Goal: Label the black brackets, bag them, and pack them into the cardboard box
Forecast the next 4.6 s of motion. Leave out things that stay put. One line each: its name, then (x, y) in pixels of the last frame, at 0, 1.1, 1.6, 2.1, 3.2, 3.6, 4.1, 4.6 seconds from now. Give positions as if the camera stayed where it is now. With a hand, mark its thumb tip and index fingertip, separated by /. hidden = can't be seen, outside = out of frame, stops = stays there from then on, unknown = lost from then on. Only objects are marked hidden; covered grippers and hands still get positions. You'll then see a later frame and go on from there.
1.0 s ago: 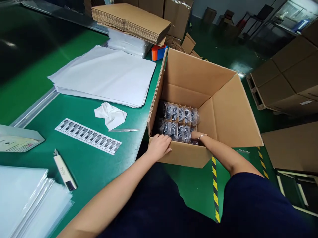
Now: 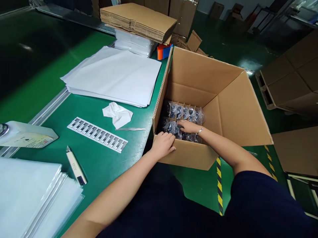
left hand: (174, 148)/(172, 142) (182, 145)/(179, 147) unknown

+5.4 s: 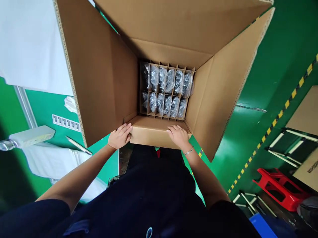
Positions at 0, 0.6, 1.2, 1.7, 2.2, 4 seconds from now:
open cardboard box: (166, 79) (165, 79) (163, 81) (163, 80) (174, 83) (143, 92)

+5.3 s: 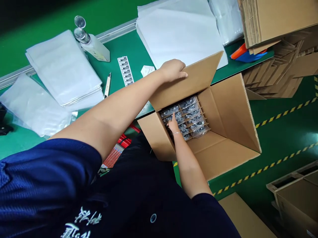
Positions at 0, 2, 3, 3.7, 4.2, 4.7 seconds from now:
open cardboard box: (196, 119) (219, 133) (229, 124) (226, 103) (212, 107) (217, 169)
left hand: (186, 76)/(181, 76) (183, 76)/(177, 76) (185, 78)/(178, 77) (187, 77)/(180, 79) (186, 77)/(180, 78) (195, 95)/(191, 93)

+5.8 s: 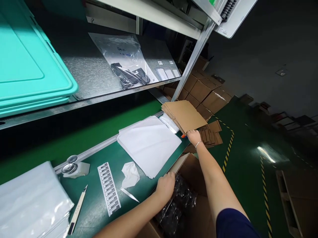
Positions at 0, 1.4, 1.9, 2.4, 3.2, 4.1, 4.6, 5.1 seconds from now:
open cardboard box: (184, 198) (189, 217) stops
flat notched cardboard sheet: (186, 115) outside (190, 235) (175, 209) (173, 196) (187, 232) stops
left hand: (168, 180)/(172, 179) (178, 235)/(178, 215) (161, 236)/(165, 232) (168, 237)/(166, 225) (158, 232)/(157, 233) (139, 194)/(143, 198) (142, 169)/(145, 168) (146, 164)/(146, 166)
right hand: (184, 136)/(187, 134) (228, 175)/(225, 175) (194, 204)/(191, 186) (173, 213)/(176, 190) (168, 210)/(173, 194) (144, 168)/(145, 165) (148, 161)/(148, 164) (148, 161)/(148, 164)

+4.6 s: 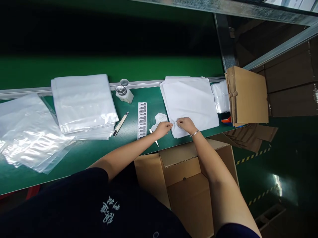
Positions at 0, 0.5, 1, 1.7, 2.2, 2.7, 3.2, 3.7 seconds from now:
left hand: (172, 127)/(174, 128) (176, 124)/(175, 126) (174, 124)/(174, 126) (174, 124)/(173, 126) (174, 123)/(174, 126) (175, 123)/(175, 125) (171, 122)/(170, 123) (177, 121)/(177, 123)

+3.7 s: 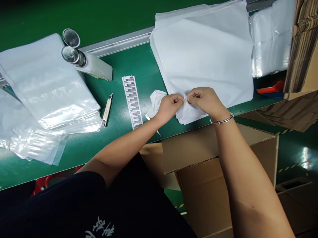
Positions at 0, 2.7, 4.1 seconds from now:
thin white packing sheet: (205, 63) (195, 144) (192, 146)
left hand: (182, 100)/(183, 104) (178, 144)/(178, 139) (184, 147)/(188, 141)

